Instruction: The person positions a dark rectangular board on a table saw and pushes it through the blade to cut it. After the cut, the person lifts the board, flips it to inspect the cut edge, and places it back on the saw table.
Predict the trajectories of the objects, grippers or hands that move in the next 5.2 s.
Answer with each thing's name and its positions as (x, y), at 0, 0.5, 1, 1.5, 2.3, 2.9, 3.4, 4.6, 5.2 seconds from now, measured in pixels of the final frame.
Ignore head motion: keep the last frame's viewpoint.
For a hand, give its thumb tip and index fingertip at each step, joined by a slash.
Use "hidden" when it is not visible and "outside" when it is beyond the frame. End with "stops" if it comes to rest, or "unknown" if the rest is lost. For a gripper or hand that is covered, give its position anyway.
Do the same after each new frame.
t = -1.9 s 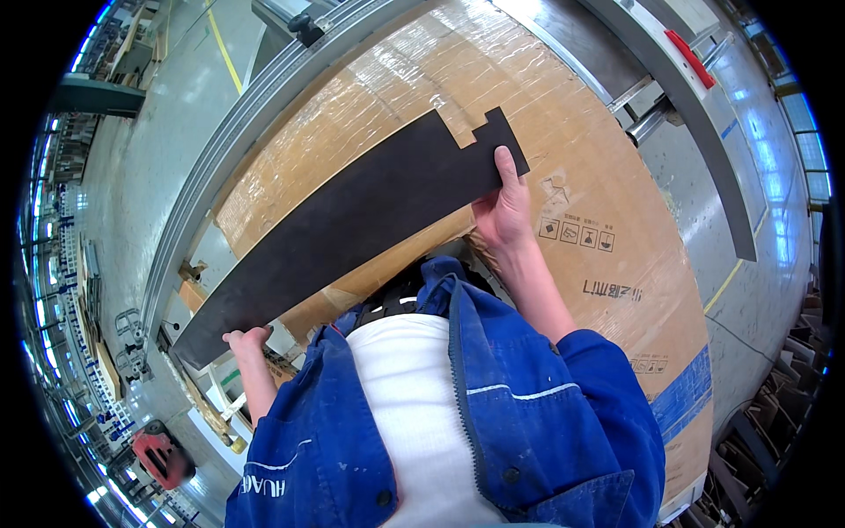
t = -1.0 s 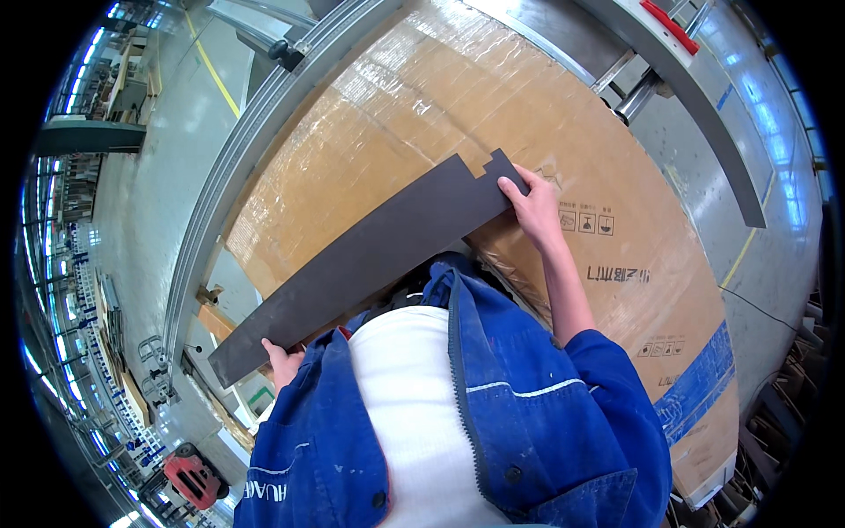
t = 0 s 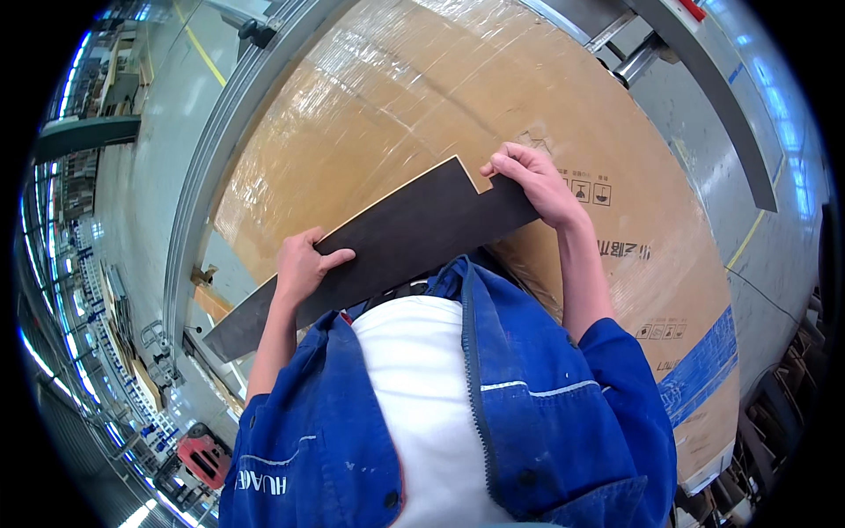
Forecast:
left hand: (352, 253)/(326, 254) (349, 226)/(325, 242) (357, 227)/(334, 243) (359, 228)/(335, 245) (361, 230)/(336, 245) (362, 231)/(341, 241) stops
right hand: (493, 157)/(490, 176) (485, 139)/(487, 154) (489, 156)/(495, 169) (495, 155)/(494, 168) (493, 177)/(491, 180) (491, 174)/(500, 190) (499, 174)/(495, 175) stops

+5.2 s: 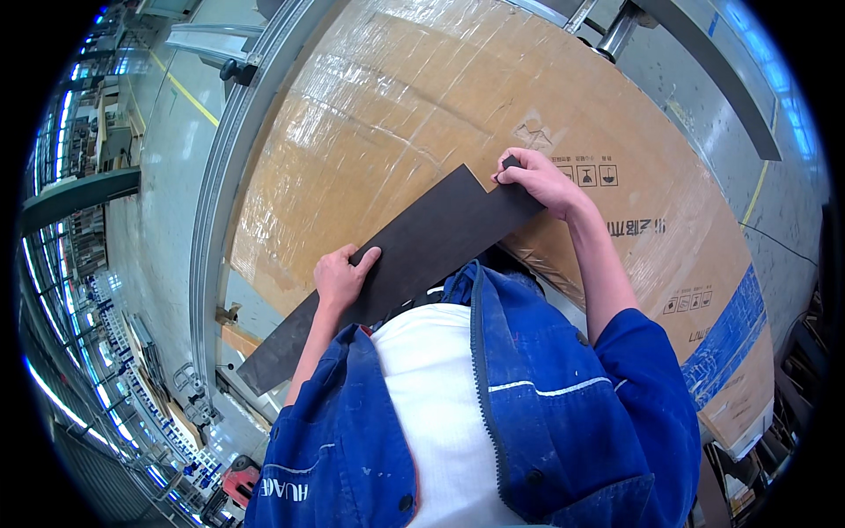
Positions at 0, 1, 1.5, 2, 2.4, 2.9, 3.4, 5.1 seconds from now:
long dark notched wooden board: (395, 255) (339, 264) (308, 237) (277, 215) (270, 235) (260, 231) (253, 260) (274, 281)
left hand: (378, 249)/(357, 262) (289, 343)/(295, 351) (272, 341)/(276, 322) (250, 316)/(254, 298) (249, 310)/(263, 300) (243, 298)/(262, 287) (242, 302)/(254, 297) (252, 311)/(258, 305)
right hand: (500, 176)/(499, 176) (439, 94)/(452, 100) (384, 54)/(395, 40) (345, 56)/(343, 28) (338, 146)/(309, 124) (332, 122)/(303, 103) (356, 99)/(317, 85) (356, 91)/(328, 61)

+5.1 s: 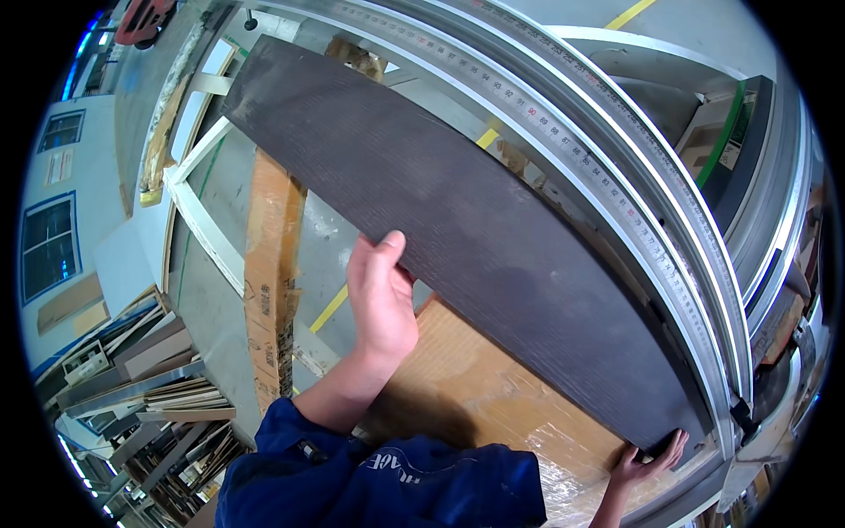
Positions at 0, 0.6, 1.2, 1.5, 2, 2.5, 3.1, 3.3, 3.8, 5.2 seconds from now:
long dark notched wooden board: (449, 211) (498, 281) (550, 327) (573, 329) (584, 327) (590, 333) (604, 337) (632, 375) (655, 397) (597, 303)
left hand: (386, 231)/(398, 202) (350, 212)/(365, 197) (329, 205)/(344, 185) (335, 199)/(349, 177) (360, 187)/(382, 169) (364, 181)/(381, 168) (566, 383)/(599, 350) (610, 418)/(674, 402) (625, 414)/(688, 391) (644, 440)/(668, 430)
right hand: (639, 439)/(681, 432) (627, 444)/(674, 432) (619, 439)/(667, 429) (624, 436)/(669, 427) (627, 438)/(670, 424) (625, 432)/(669, 421) (626, 425)/(672, 413) (630, 420)/(675, 410) (632, 423)/(676, 413) (691, 433)/(705, 428)

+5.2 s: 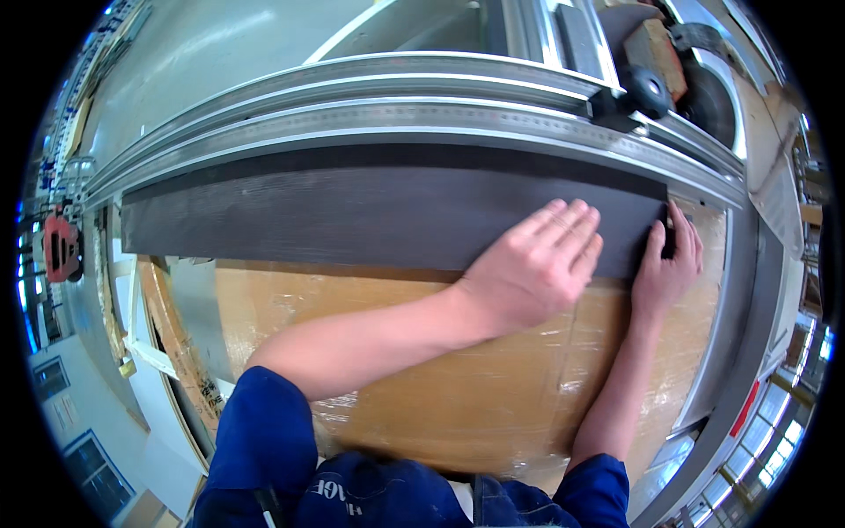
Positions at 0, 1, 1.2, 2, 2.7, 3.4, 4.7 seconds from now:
long dark notched wooden board: (403, 209) (359, 222) (361, 222) (419, 211) (436, 208) (447, 181) (438, 203)
left hand: (577, 275)/(589, 236) (580, 405)/(574, 389) (578, 401)/(567, 387) (584, 392)/(542, 384) (581, 381)/(544, 373) (427, 240)/(496, 136) (422, 240)/(492, 132)
right hand: (658, 223)/(669, 201) (483, 284)/(523, 173) (485, 280)/(518, 173) (475, 280)/(507, 193) (470, 276)/(510, 196) (594, 245)/(630, 219) (608, 261)/(643, 217)

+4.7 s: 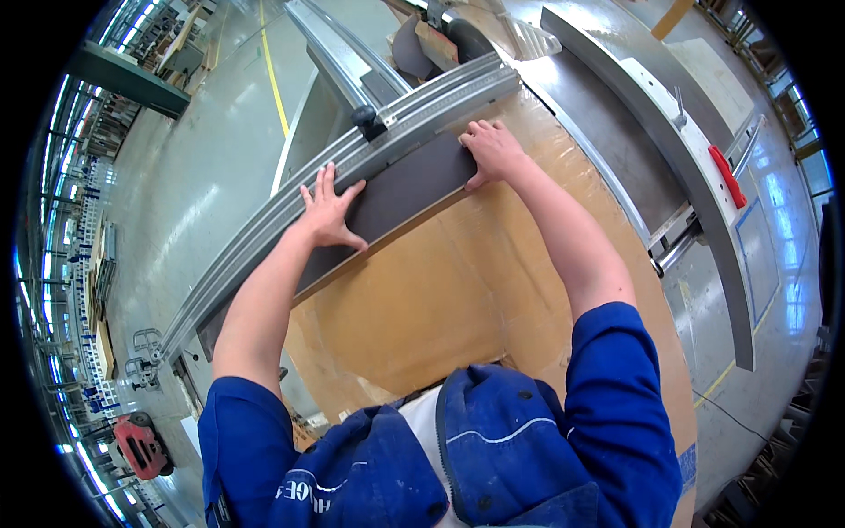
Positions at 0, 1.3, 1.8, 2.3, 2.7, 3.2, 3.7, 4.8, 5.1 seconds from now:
long dark notched wooden board: (354, 227) (424, 339) (421, 366) (430, 365) (435, 363) (420, 365) stops
left hand: (360, 249)/(358, 179) (337, 360)/(322, 326) (346, 371)/(335, 364) stops
right hand: (471, 185)/(469, 145) (546, 323)/(559, 299) (563, 346)/(564, 338) (564, 350)/(567, 345) (557, 345)/(565, 324) (552, 348)/(560, 325) (544, 348)/(551, 325) stops

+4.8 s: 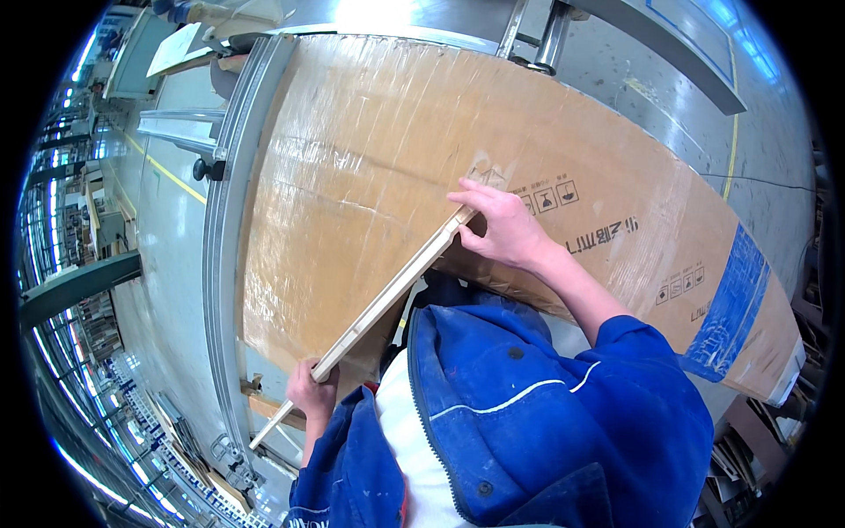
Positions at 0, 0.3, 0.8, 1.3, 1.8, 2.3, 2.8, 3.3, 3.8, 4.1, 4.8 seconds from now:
long dark notched wooden board: (370, 317) (370, 321) (366, 323) (364, 326) (351, 325) (344, 309) (354, 305) (347, 333) (370, 303) (371, 305) (376, 308)
left hand: (332, 362)/(320, 365) (332, 363)/(320, 364) (332, 362)/(319, 365) (334, 362)/(320, 365) (332, 360)/(315, 358) (329, 351)/(308, 336) (329, 349)/(303, 333) (336, 361)/(319, 354) (326, 365)/(319, 352) (326, 366)/(316, 356) (329, 369)/(320, 359)
right hand: (461, 229)/(453, 197) (469, 232)/(454, 202) (464, 233)/(453, 221) (461, 234)/(458, 228) (455, 228)/(455, 219) (429, 202)/(430, 193) (443, 155)/(435, 134) (464, 166)/(451, 167) (465, 175)/(465, 198) (466, 177)/(463, 196) (471, 206)/(466, 181)

